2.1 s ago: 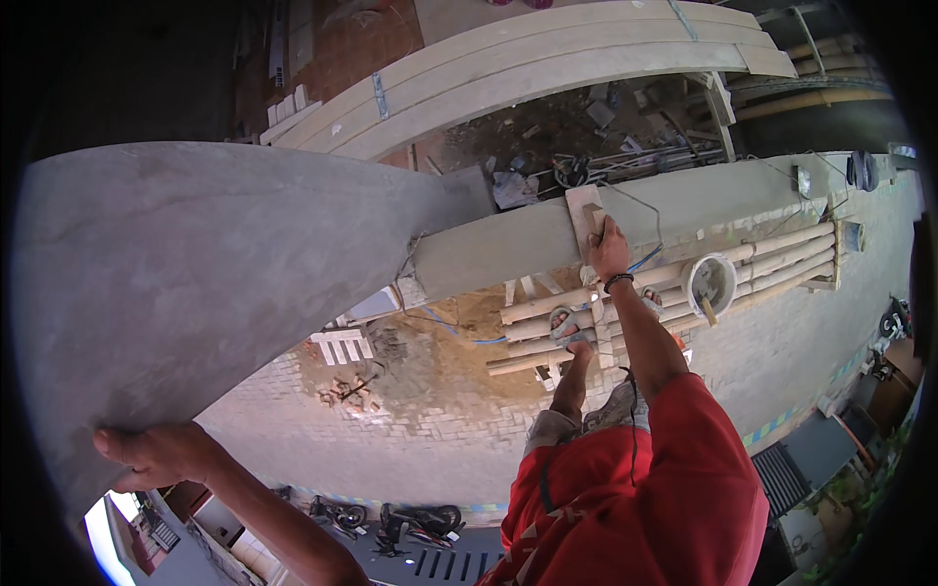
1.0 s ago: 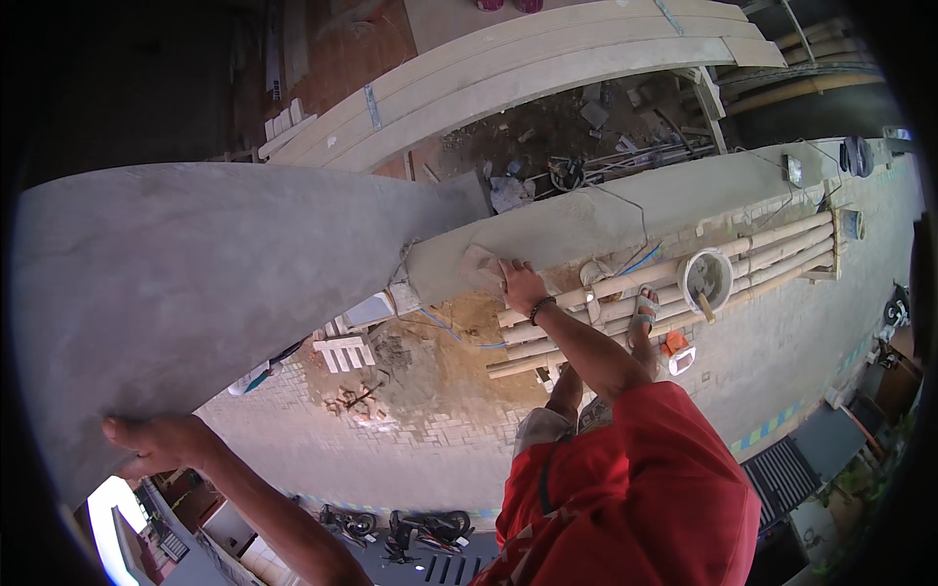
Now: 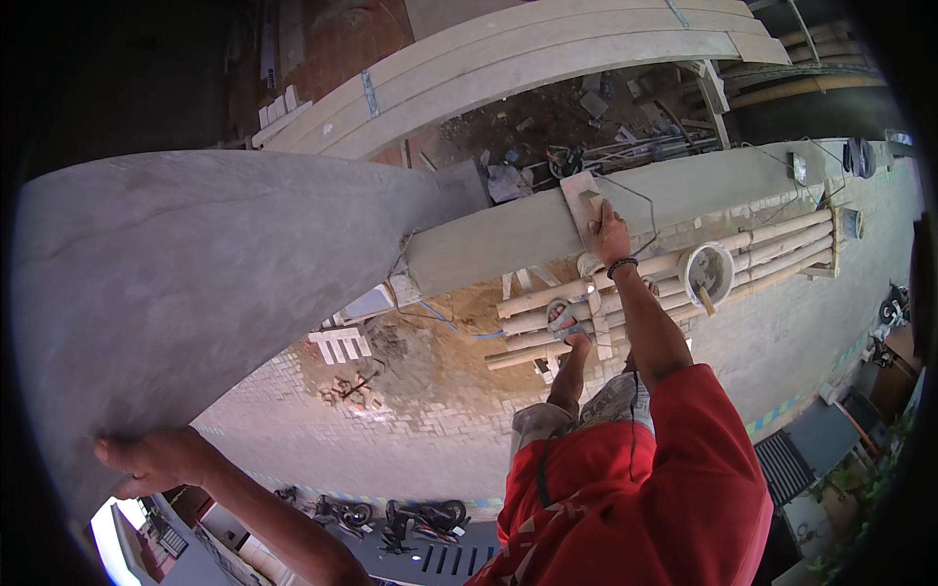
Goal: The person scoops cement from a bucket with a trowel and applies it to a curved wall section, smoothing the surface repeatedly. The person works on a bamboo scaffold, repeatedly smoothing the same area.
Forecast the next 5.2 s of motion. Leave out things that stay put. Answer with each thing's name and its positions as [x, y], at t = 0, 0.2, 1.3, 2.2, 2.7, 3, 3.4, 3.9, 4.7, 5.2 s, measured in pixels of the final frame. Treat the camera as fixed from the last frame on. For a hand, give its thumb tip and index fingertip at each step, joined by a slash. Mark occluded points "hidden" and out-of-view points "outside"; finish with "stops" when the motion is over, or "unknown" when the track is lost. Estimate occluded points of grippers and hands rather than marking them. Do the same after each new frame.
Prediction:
rectangular plastering float: [586, 209] [505, 250] [454, 252] [475, 250] [597, 211] [603, 210] [552, 226] [591, 238] [611, 220] [553, 232]
left hand: [97, 433]/[120, 477] [99, 421]/[117, 456] [102, 420]/[109, 443] [120, 392]/[104, 446] [147, 394]/[105, 429] [129, 392]/[100, 424] [107, 424]/[121, 454] [102, 418]/[115, 444] [101, 428]/[115, 457] [103, 419]/[118, 447]
right hand: [591, 225]/[601, 202] [508, 263]/[515, 239] [451, 271]/[453, 240] [469, 267]/[471, 237] [593, 224]/[599, 192] [609, 226]/[621, 201] [555, 238]/[565, 218] [594, 252]/[609, 233] [606, 232]/[622, 223] [562, 248]/[572, 225]

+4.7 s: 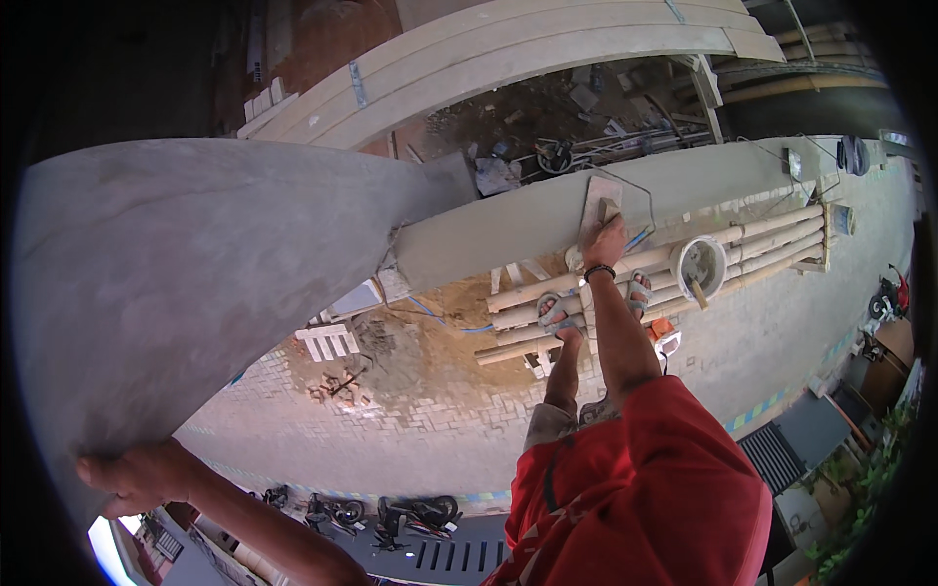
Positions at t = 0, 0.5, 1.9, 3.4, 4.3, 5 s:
rectangular plastering float: [601, 212] [542, 225] [468, 247] [439, 258] [429, 259] [487, 243]
left hand: [82, 451]/[100, 479] [84, 442]/[102, 469] [80, 443]/[89, 467] [90, 421]/[96, 429] [118, 383]/[107, 425] [131, 401]/[120, 438]
right hand: [596, 225]/[612, 215] [551, 241]/[562, 217] [465, 259]/[469, 225] [437, 270]/[434, 246] [428, 270]/[425, 247] [487, 255]/[485, 228]

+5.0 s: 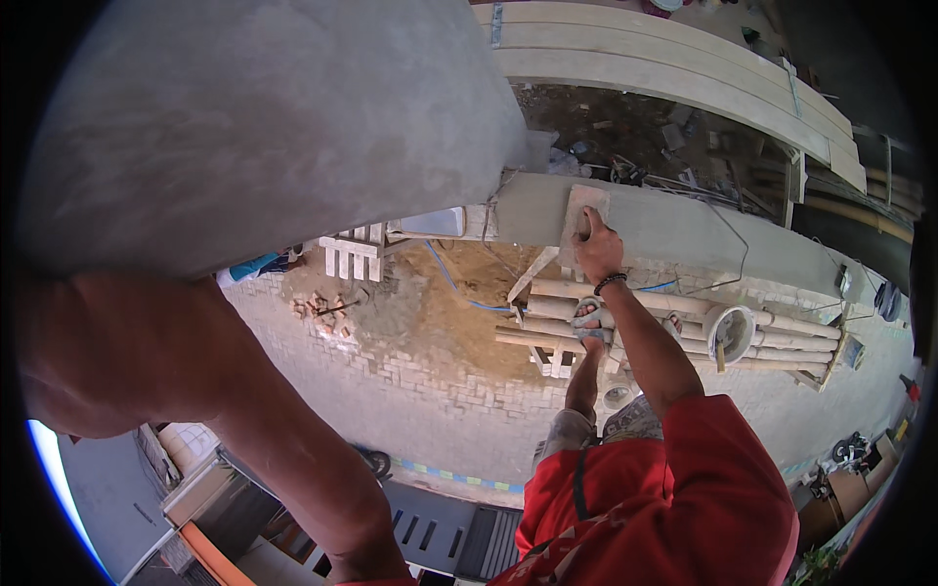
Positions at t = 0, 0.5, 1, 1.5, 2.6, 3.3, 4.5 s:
rectangular plastering float: [583, 224] [613, 219] [686, 234] [565, 229] [541, 232] [577, 258] [688, 235]
left hand: [127, 221]/[86, 273] [120, 231]/[84, 282] [106, 237]/[74, 285] [76, 255]/[61, 275] [85, 242]/[53, 291] [67, 239]/[41, 308] [36, 213]/[30, 302]
right hand: [580, 235]/[588, 209] [609, 225]/[615, 199] [691, 246]/[707, 223] [571, 238]/[582, 211] [560, 236]/[542, 223] [584, 266]/[583, 234] [673, 236]/[684, 214]

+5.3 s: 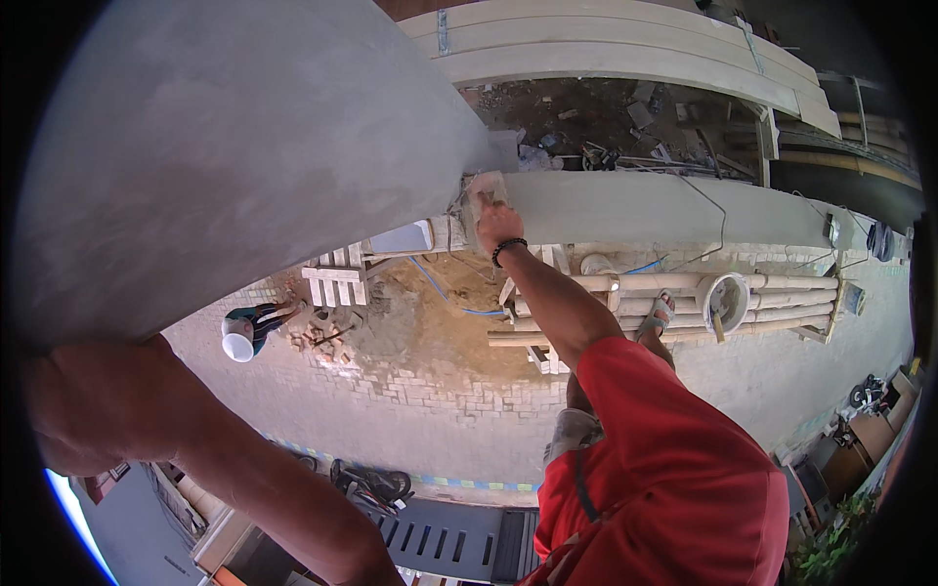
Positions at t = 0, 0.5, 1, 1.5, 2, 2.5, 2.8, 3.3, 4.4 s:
rectangular plastering float: [488, 208] [669, 208] [557, 212] [667, 212] [488, 212] [656, 205] [750, 231] [722, 248] [721, 246]
left hand: [87, 300]/[62, 344] [65, 254]/[42, 313] unknown
right hand: [486, 220]/[487, 193] [664, 215]/[670, 191] [552, 226]/[553, 198] [658, 217]/[664, 195] [484, 225]/[484, 205] [653, 214]/[657, 190] [752, 236]/[760, 212] [719, 242]/[719, 230] [717, 251]/[718, 225]

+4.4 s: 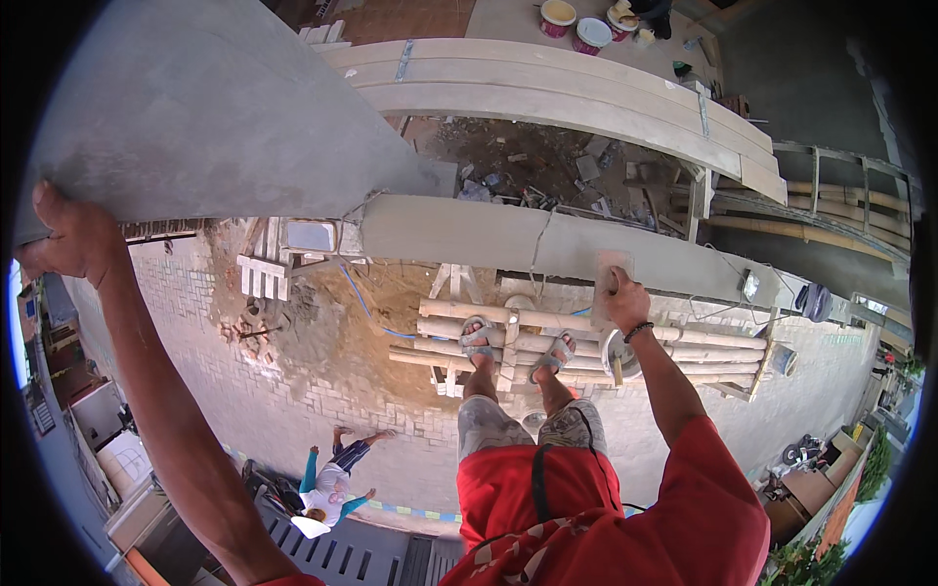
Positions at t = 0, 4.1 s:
rectangular plastering float: [613, 287] [579, 257]
right hand: [607, 292]/[613, 268] [590, 262]/[602, 248]

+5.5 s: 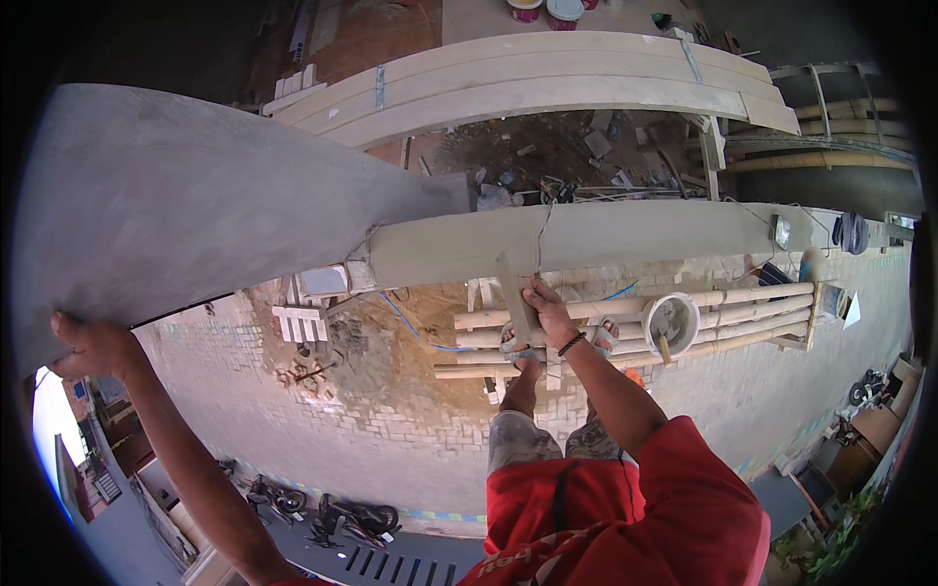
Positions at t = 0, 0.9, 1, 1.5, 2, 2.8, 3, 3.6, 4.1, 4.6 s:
rectangular plastering float: [517, 297] [562, 234] [552, 239] [467, 271] [575, 260] [557, 229] [516, 242] [453, 254] [407, 254] [550, 239]
left hand: [60, 309]/[55, 332] [65, 314]/[62, 342] [65, 321]/[66, 348] [64, 321]/[65, 356] [66, 315]/[66, 347] [75, 309]/[68, 336] [65, 331]/[73, 351] [63, 320]/[62, 333] [63, 313]/[66, 331] [61, 301]/[64, 323]
right hand: [522, 293]/[513, 287] [565, 236]/[577, 218] [556, 239]/[567, 221] [476, 274]/[488, 250] [579, 264]/[601, 267] [558, 233]/[574, 218] [518, 245]/[533, 230] [448, 258]/[455, 229] [400, 262]/[401, 240] [544, 248]/[548, 226]

